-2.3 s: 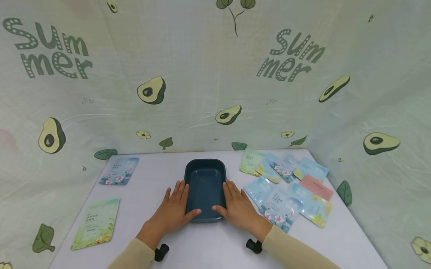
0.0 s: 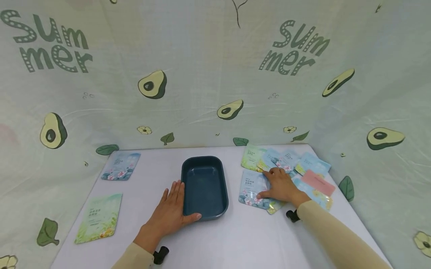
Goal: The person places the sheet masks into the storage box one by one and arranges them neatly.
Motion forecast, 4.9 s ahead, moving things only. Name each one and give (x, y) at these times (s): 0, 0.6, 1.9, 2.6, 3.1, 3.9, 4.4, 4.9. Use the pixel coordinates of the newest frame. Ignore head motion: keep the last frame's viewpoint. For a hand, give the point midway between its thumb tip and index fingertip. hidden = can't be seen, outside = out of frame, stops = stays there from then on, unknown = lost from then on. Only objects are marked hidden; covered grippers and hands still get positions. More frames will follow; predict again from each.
blue sheet mask with pink lotus print: (255, 189) (255, 188) (251, 179) (238, 157) (207, 173) (201, 187) stops
right hand: (262, 186) (263, 184) (260, 170) (249, 149) (215, 163) (208, 178) stops

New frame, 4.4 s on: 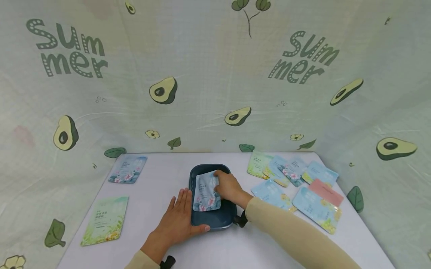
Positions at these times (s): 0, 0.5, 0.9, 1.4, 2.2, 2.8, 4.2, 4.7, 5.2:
blue sheet mask with pink lotus print: (207, 191) (208, 192) (211, 192) (220, 198) stops
light blue sheet mask with yellow flowers: (274, 197) (274, 197) (274, 197) (274, 197) (269, 199) (257, 193) (255, 193) (254, 190) (253, 190)
right hand: (215, 183) (216, 182) (218, 181) (251, 181) (276, 216) (260, 192) (258, 191) (258, 182) (259, 179)

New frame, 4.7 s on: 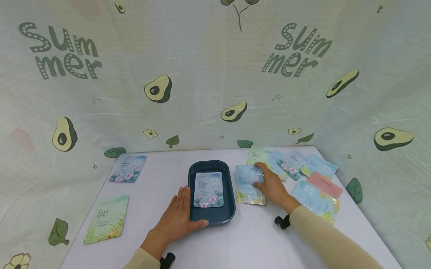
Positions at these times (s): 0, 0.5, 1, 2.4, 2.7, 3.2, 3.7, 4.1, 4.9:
light blue sheet mask with yellow flowers: (250, 185) (249, 185) (250, 175) (211, 174) (206, 179) (206, 185) (207, 188) (207, 187) (210, 189)
right hand: (256, 177) (257, 175) (258, 165) (218, 163) (213, 169) (212, 174) (212, 177) (215, 175) (255, 166)

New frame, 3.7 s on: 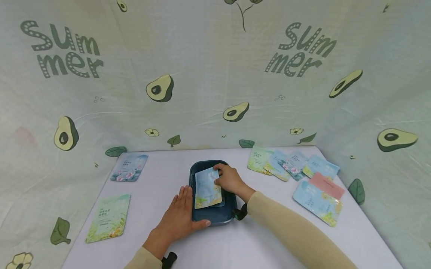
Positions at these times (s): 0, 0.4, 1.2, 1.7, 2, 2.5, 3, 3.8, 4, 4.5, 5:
green sheet mask: (259, 160) (259, 160) (259, 160) (259, 160) (251, 165) (249, 181) (250, 182) (250, 179) (250, 178) stops
right hand: (214, 177) (216, 175) (257, 166) (253, 173) (247, 181) (250, 196) (252, 177) (254, 176) (255, 174) (254, 172) (254, 169)

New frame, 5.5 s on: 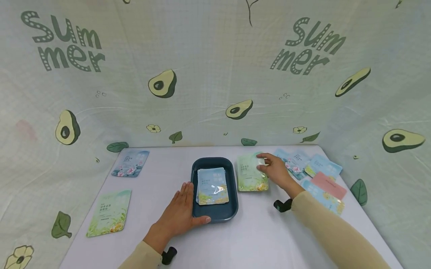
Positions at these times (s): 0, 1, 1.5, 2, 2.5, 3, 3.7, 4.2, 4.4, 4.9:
green sheet mask: (253, 173) (235, 169) (217, 176) (210, 180) (209, 182) (209, 182) (212, 185) stops
light blue sheet mask with yellow flowers: (281, 156) (281, 156) (281, 156) (281, 156) (281, 156) (281, 156) (281, 156) (279, 162) (276, 164) (258, 177)
right hand: (259, 162) (244, 159) (224, 165) (216, 170) (214, 173) (218, 167) (258, 164) (272, 172) (267, 174) (253, 200)

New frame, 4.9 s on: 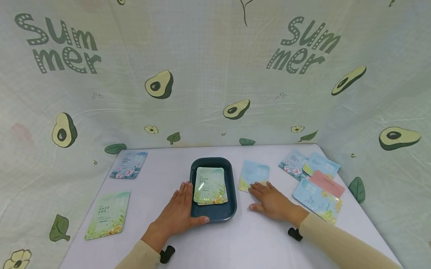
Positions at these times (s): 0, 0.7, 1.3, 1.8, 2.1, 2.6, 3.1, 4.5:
light blue sheet mask with yellow flowers: (254, 176) (254, 182) (253, 181) (254, 179) (252, 178) (254, 174) (251, 172) (227, 170)
right hand: (251, 200) (256, 177) (257, 176) (258, 173) (258, 172) (258, 167) (259, 163) (237, 162)

